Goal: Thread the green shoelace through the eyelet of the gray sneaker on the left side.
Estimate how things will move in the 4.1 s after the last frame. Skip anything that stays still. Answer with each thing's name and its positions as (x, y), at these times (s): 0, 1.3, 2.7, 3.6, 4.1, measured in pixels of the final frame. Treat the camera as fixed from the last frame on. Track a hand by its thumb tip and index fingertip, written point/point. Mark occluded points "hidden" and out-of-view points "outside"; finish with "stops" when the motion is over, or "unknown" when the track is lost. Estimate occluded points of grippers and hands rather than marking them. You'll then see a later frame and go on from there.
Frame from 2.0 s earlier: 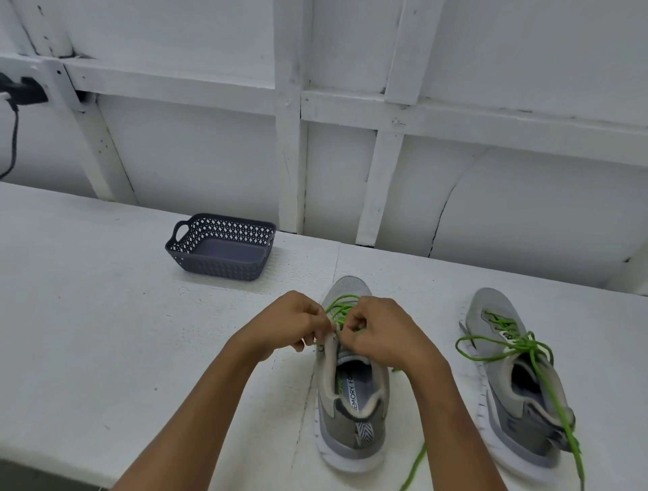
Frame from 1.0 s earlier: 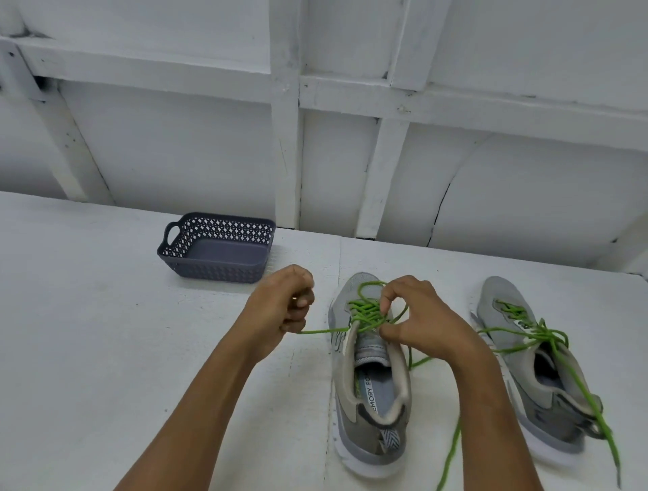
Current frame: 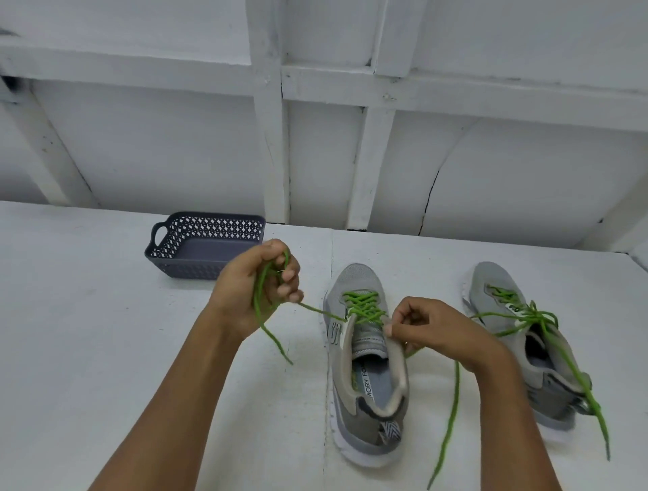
gray sneaker: (367, 364) (367, 369) (367, 368) (368, 368) (377, 377)
left hand: (288, 251)/(280, 264) (334, 311)/(333, 336) (339, 315)/(342, 327) (292, 375)/(289, 380) (338, 288)/(349, 281)
right hand: (382, 331)/(392, 330) (366, 313)/(370, 311) (379, 312)/(381, 313) (367, 316)/(378, 316) (375, 310)/(369, 324)

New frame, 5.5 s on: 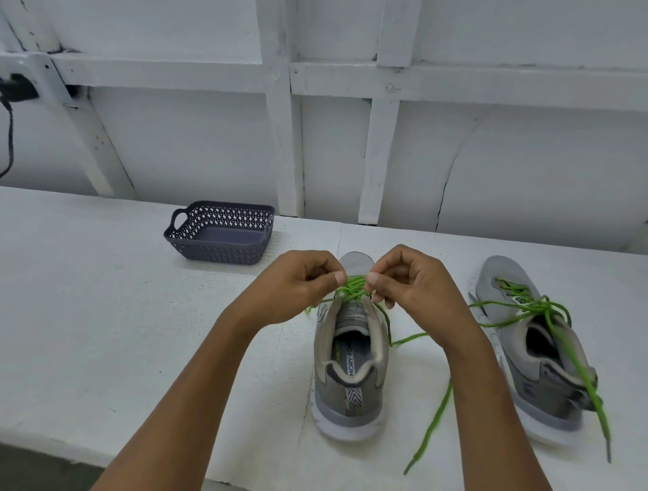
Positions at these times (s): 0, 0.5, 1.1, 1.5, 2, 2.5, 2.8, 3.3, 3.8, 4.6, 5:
green shoelace: (353, 290) (358, 289) (366, 287) (362, 298) stops
left hand: (343, 275)/(342, 283) (351, 300)/(352, 301) (371, 310)/(371, 308) (356, 311)/(355, 294) (349, 306)/(350, 288) (348, 307)/(347, 287) (346, 307)/(346, 287) (349, 306)/(348, 287) (356, 299)/(358, 299) (366, 309)/(365, 306) (356, 313)/(361, 286)
right hand: (367, 277)/(374, 277) (366, 313)/(380, 314) (381, 310)/(378, 311) (417, 280)/(421, 276) (409, 271)/(412, 282) (386, 308)/(392, 312) (391, 304)/(398, 310) (402, 281)/(416, 287) (380, 309)/(383, 314) (380, 310)/(386, 311) (392, 308)/(392, 302)

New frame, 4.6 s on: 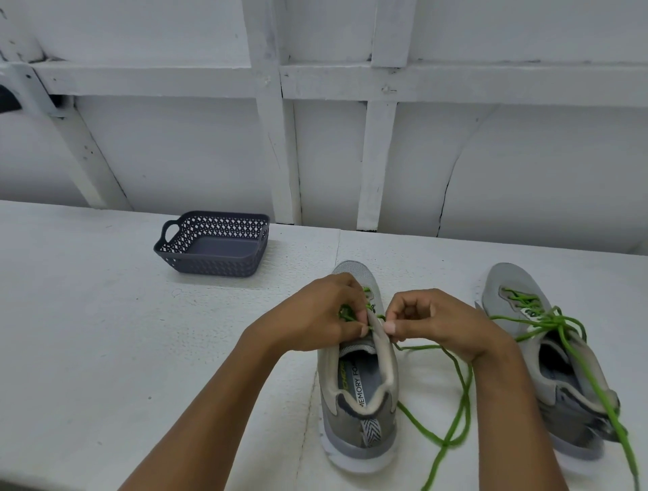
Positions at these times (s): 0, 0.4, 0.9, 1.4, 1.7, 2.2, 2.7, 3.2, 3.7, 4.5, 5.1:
gray sneaker: (358, 366) (357, 366) (357, 366) (357, 366) (357, 366) (357, 366) (357, 368) (356, 367) (356, 367) (343, 363) (334, 359)
green shoelace: (362, 312) (360, 313) (369, 308) (365, 301) (359, 302) (358, 303) (361, 311) (347, 311) stops
left hand: (366, 328)/(365, 325) (356, 333)/(360, 303) (365, 309)/(364, 300) (415, 250)/(410, 257) (354, 251)/(347, 257) (343, 247)/(341, 257) (338, 295)/(323, 304) (332, 322)/(329, 333) (332, 321)/(327, 332) (304, 300)/(306, 307) (298, 313)/(298, 322)
right hand: (381, 329)/(388, 331) (394, 328)/(394, 320) (397, 293)/(403, 302) (438, 230)/(441, 262) (444, 229)/(456, 263) (434, 232)/(445, 268) (392, 263)/(418, 276) (354, 315)/(357, 321) (344, 328)/(342, 331) (340, 338)/(348, 323) (343, 358)/(355, 299)

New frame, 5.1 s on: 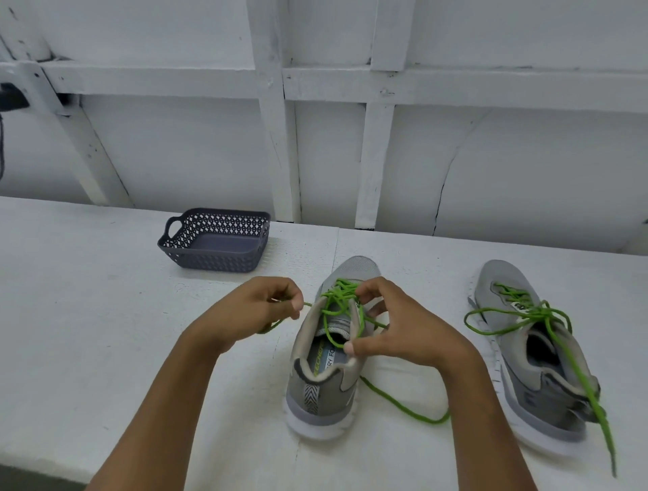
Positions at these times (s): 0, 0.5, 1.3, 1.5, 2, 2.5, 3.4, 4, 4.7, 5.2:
gray sneaker: (332, 348) (333, 349) (362, 360) (361, 360) (361, 367) (361, 368) (351, 363) stops
green shoelace: (341, 301) (342, 298) (347, 303) (342, 302) (347, 307) (357, 311) stops
left hand: (298, 305)/(298, 313) (301, 319)/(299, 322) (322, 327)/(326, 321) (322, 323)/(326, 327) (330, 322)/(329, 328) (341, 299)/(347, 298) (341, 286)/(347, 289) (339, 301)/(344, 288) (339, 302)/(345, 290) (337, 296)/(338, 294)
right hand: (341, 346)/(353, 291) (349, 343)/(354, 298) (361, 310)/(360, 307) (352, 310)/(350, 312) (352, 308)/(359, 316) (370, 300)/(362, 298) (372, 291)/(367, 289) (368, 305)/(363, 293) (369, 304)/(369, 297) (367, 296)/(366, 296)

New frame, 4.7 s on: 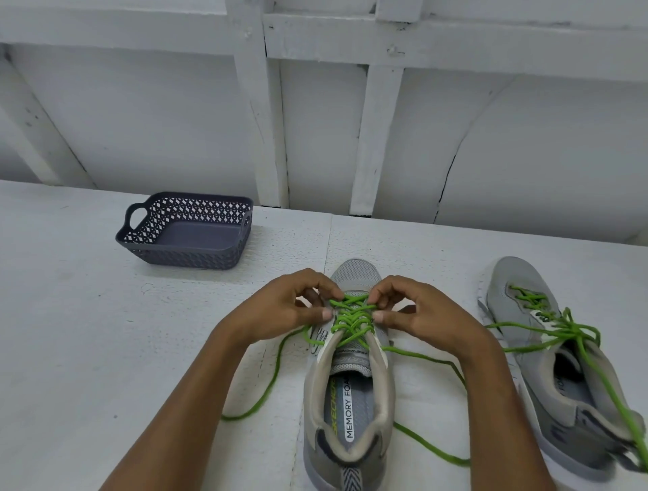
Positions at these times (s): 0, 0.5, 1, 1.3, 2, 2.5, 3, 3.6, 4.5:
left hand: (334, 311)/(342, 298) (332, 302)/(334, 302) (338, 308)/(328, 307) (343, 314)/(349, 309) (332, 312)/(331, 317) (332, 315)/(334, 311) (330, 299)/(334, 304) (335, 316)/(340, 319) (333, 320)/(342, 312)
right hand: (370, 313)/(370, 307) (367, 304)/(368, 305) (363, 310)/(370, 312) (365, 314)/(362, 313) (373, 312)/(372, 316) (360, 312)/(374, 326) (363, 305)/(363, 302) (348, 309)/(355, 314) (362, 303)/(363, 307)

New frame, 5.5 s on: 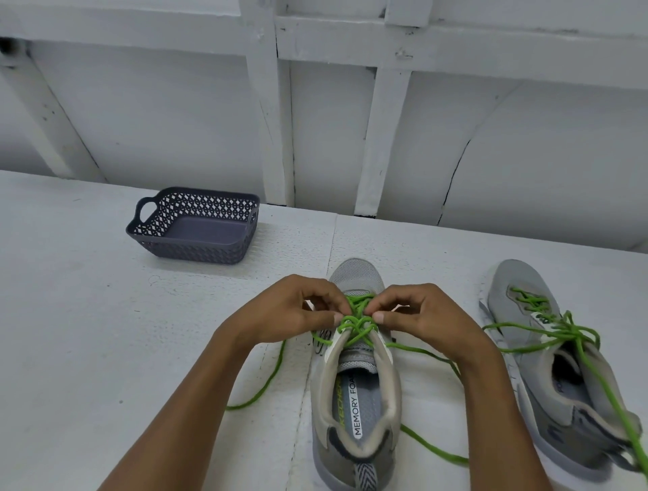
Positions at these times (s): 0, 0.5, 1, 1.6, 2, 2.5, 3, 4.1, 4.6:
gray sneaker: (356, 376) (357, 376) (358, 375) (357, 375) (355, 370) (358, 370) (359, 370) (349, 363) (350, 365)
green shoelace: (357, 323) (360, 323) (358, 320) (357, 319) (357, 315) (360, 317) (355, 308) (351, 303) (349, 305)
left hand: (342, 317)/(351, 312) (345, 314)/(350, 313) (338, 320)/(337, 315) (343, 311)/(335, 322) (339, 306)/(329, 316) (347, 314)/(355, 308) (331, 309)/(334, 316) (337, 298)/(327, 299) (332, 295)/(319, 310)
right hand: (371, 317)/(366, 315) (375, 312)/(374, 315) (375, 324)/(374, 318) (370, 315)/(378, 327) (377, 313)/(389, 325) (370, 316)/(367, 311) (386, 307)/(383, 311) (369, 308)/(375, 315) (367, 316)/(382, 331)

